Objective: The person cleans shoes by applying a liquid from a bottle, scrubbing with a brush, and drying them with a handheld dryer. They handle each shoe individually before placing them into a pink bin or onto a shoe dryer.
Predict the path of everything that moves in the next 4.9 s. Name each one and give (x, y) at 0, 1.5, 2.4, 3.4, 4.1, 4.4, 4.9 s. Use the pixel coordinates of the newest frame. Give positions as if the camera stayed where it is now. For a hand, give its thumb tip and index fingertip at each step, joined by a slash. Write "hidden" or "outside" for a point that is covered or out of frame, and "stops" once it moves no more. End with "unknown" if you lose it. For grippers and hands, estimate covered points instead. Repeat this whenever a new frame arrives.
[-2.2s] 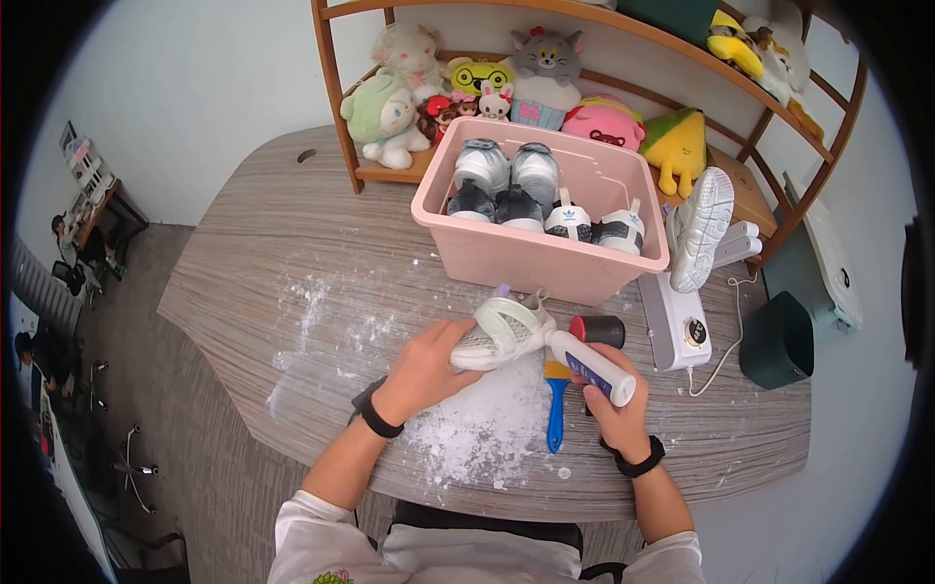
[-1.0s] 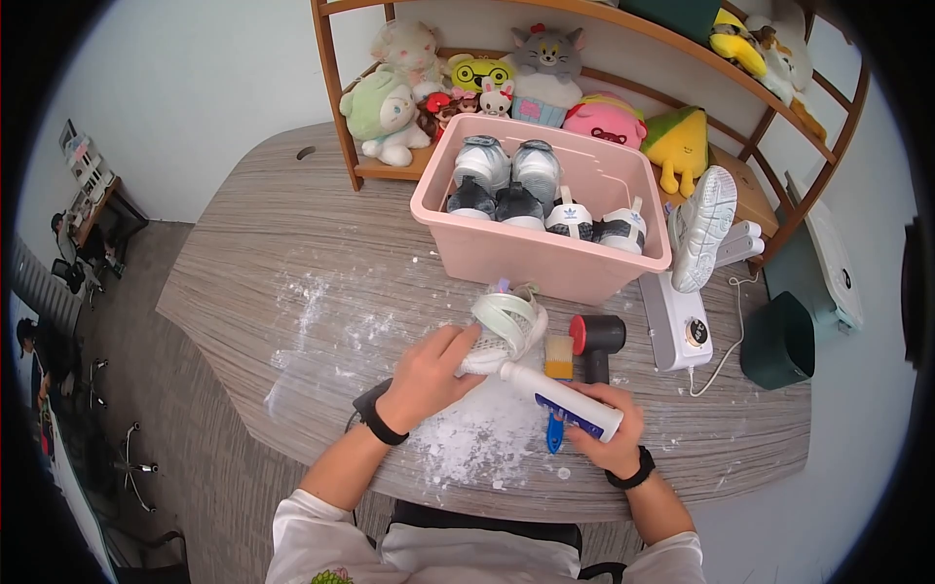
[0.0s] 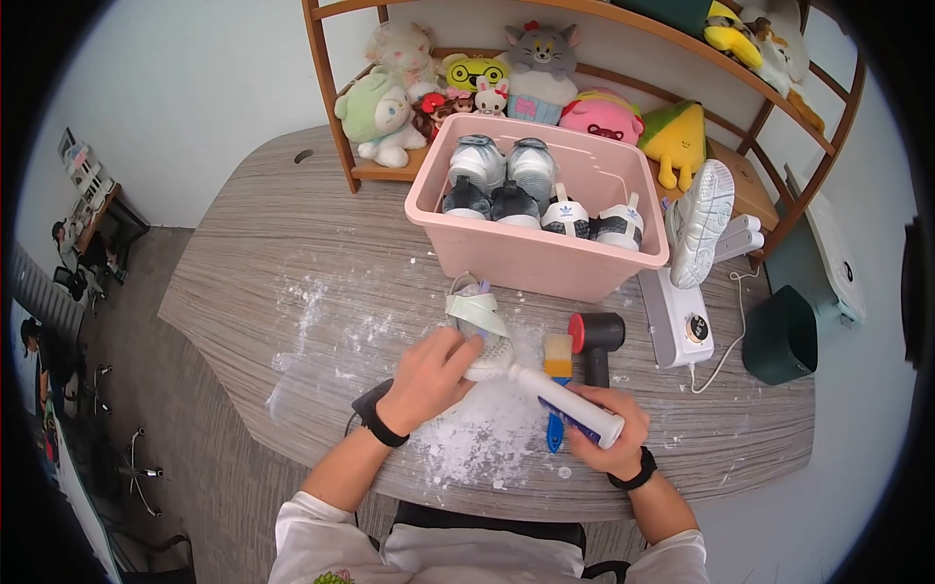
white shoe with pale green straps: (479, 328) (493, 328) (476, 319) (492, 326) (511, 342) stops
white bottle with blue label: (570, 406) (587, 395) (641, 331) (633, 326) (644, 329) stops
black and red handheld dryer: (596, 339) (596, 339) (596, 339) (596, 339) (601, 338) (619, 327) (597, 322)
left hand: (470, 370)/(480, 342) (480, 369)/(478, 339) (467, 353)/(446, 329) (470, 367)/(449, 337) (472, 379)/(468, 344) (471, 382)/(472, 342) unknown
right hand: (561, 430)/(582, 391) (581, 414)/(606, 378) (636, 348)/(659, 326) (623, 362)/(638, 327) (589, 378)/(617, 338) (605, 363)/(631, 332) (612, 347)/(605, 326)

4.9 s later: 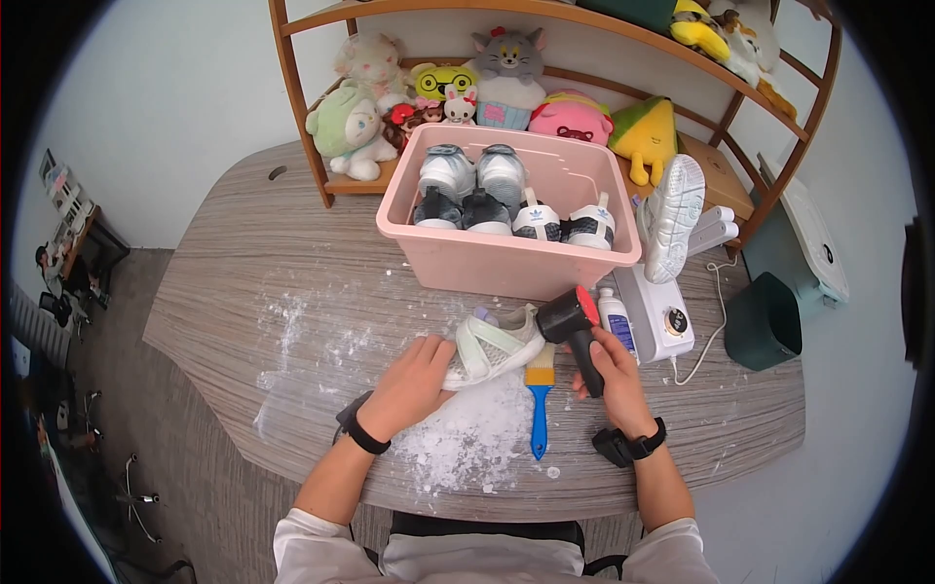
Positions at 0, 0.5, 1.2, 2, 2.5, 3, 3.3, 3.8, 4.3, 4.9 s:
white shoe with pale green straps: (491, 347) (490, 345) (487, 343) (485, 344) (482, 344) (485, 345) (483, 348) (481, 345) (480, 339) (478, 334)
black and red handheld dryer: (571, 323) (572, 325) (565, 330) (559, 336) (546, 346) (569, 326) (562, 330) (548, 345) (538, 358) (517, 387)
right hand: (591, 346)/(583, 325) (580, 357)/(584, 337) (572, 366)/(588, 332) (564, 376)/(579, 337) (555, 384)/(568, 344) (574, 360)/(587, 333) (567, 369)/(579, 339) (555, 387)/(565, 349) (545, 399)/(557, 358) (531, 418)/(540, 382)

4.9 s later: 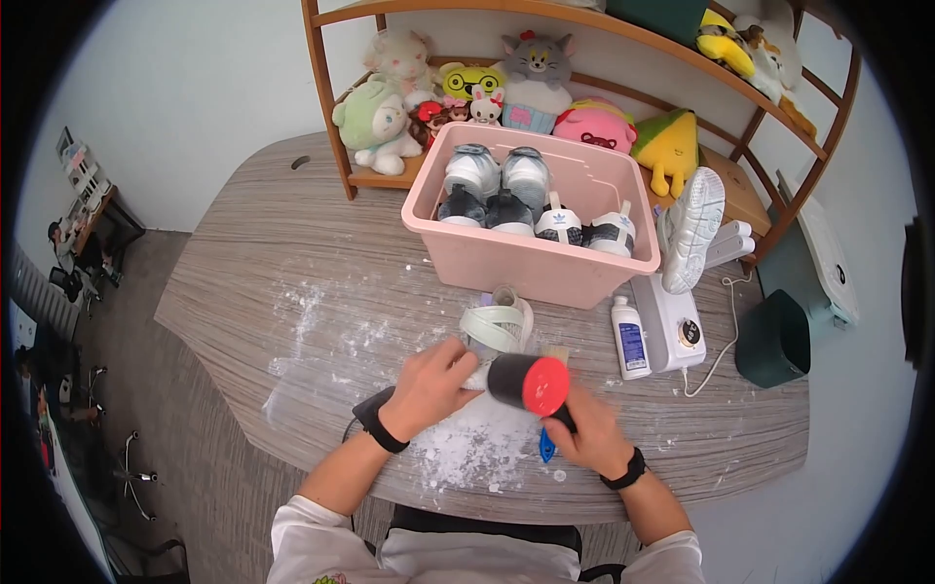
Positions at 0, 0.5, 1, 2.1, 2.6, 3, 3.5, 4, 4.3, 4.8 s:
white shoe with pale green straps: (495, 333) (491, 332) (503, 335) (513, 337) (511, 354) (511, 359) (516, 363) (515, 365) (511, 367) (506, 370)
black and red handheld dryer: (532, 387) (547, 373) (576, 336) (588, 332) (589, 327) (587, 330) (586, 331) (585, 332) (570, 343) (562, 352)
left hand: (477, 384)/(469, 367) (475, 383)/(466, 362) (476, 377)/(480, 345) (475, 378)/(476, 321) (468, 377)/(492, 335) (470, 381)/(495, 336) (477, 392)/(504, 347) stops
right hand: (542, 420)/(554, 384) (554, 408)/(564, 372) (582, 370)/(592, 346) (596, 351)/(585, 353) (594, 357)/(593, 340) (590, 364)/(599, 343) (589, 367)/(598, 345) (587, 370)/(602, 345) (578, 381)/(592, 353) (571, 392)/(584, 357)

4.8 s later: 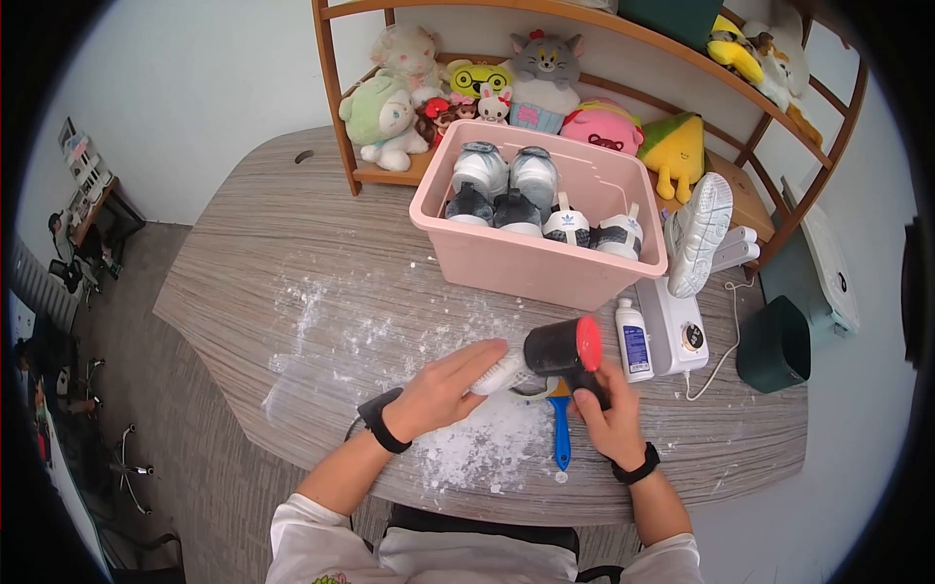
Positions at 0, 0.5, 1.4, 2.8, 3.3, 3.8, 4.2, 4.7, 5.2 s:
white shoe with pale green straps: (511, 371) (500, 376) (531, 356) (521, 360) (520, 355) (513, 347) (510, 343) (513, 347) (524, 351)
black and red handheld dryer: (567, 353) (555, 371) (530, 406) (594, 328) (593, 326) (594, 327) (595, 333) stops
left hand: (484, 391)/(504, 346) (484, 394)/(504, 345) (488, 393)/(504, 347) (487, 390)/(502, 344) (479, 380)/(501, 338) (485, 372)/(492, 329) (486, 369)/(482, 323) (483, 367)/(484, 324) (467, 370)/(498, 344)
right hand: (575, 394)/(589, 359) (563, 407)/(582, 368) (540, 434)/(551, 401) (598, 360)/(608, 344) (597, 357)/(607, 343) (599, 358)/(611, 339) (605, 371)/(621, 338) (602, 376)/(619, 341) (606, 367)/(623, 342)

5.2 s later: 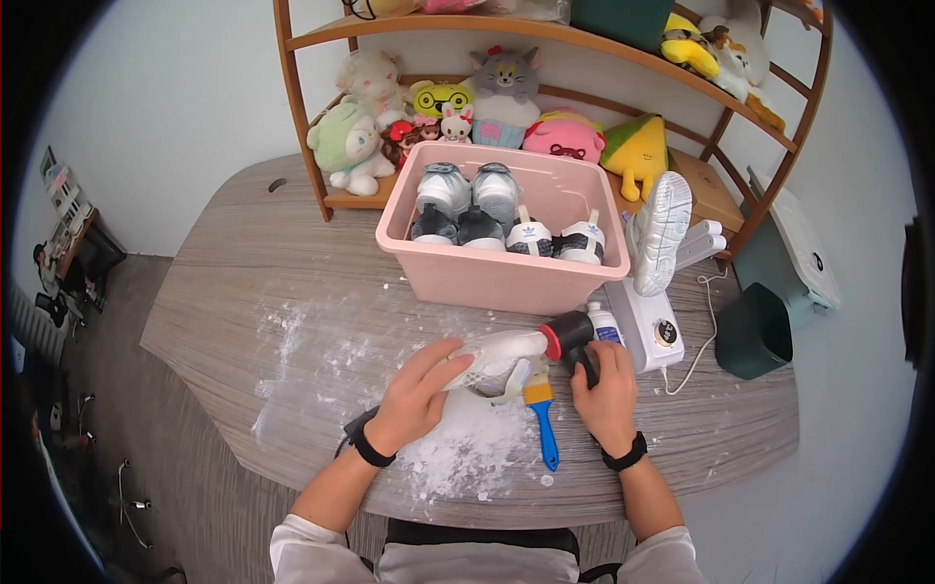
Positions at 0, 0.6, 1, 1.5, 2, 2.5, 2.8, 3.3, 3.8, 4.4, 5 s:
white shoe with pale green straps: (495, 361) (507, 400) (506, 405) (763, 264) (745, 207) (729, 202) (722, 221) (720, 229) (718, 236) stops
left hand: (442, 384)/(469, 355) (482, 435)/(507, 434) (467, 411)/(492, 400) (466, 402)/(479, 383) (465, 397)/(476, 376) (466, 396)/(475, 376) (464, 395)/(474, 376) (465, 394)/(474, 374) (465, 393)/(474, 374) (466, 392)/(472, 375) (467, 393)/(472, 385)
right hand: (580, 370)/(594, 344) (527, 429)/(528, 367) (530, 426)/(536, 370) (740, 287)/(767, 275) (732, 223)/(759, 226) (717, 219)/(753, 221) (705, 237)/(740, 238) (697, 246)/(737, 247) (692, 253)/(728, 251) (689, 259)/(727, 253) (677, 323)/(688, 314)

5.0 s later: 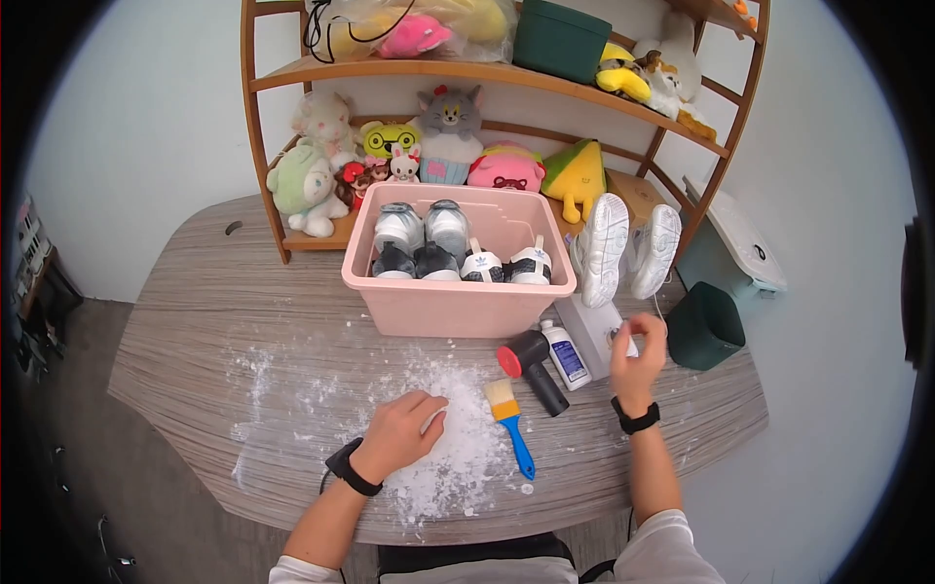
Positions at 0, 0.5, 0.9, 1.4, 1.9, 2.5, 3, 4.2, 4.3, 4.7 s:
white bottle with blue label: (565, 355) (565, 355) (563, 347) (563, 353) (565, 350) (565, 349) (567, 349) (595, 349) stops
left hand: (440, 415)/(443, 407) (445, 421)/(446, 413) (446, 423)/(447, 414) (447, 424)/(448, 414) (446, 420)/(448, 412) (446, 419)/(448, 411) (445, 419)/(448, 411) (574, 290)/(586, 255) (590, 267)/(596, 226) (606, 241)/(587, 218)
right hand: (626, 327)/(635, 318) (564, 364)/(570, 359) (567, 366)/(581, 348) (554, 371)/(578, 352) (552, 372)/(577, 353) (552, 370)/(577, 354) (552, 371)/(576, 354) (662, 277)/(677, 268) (662, 275)/(680, 264) (646, 274)/(671, 260)

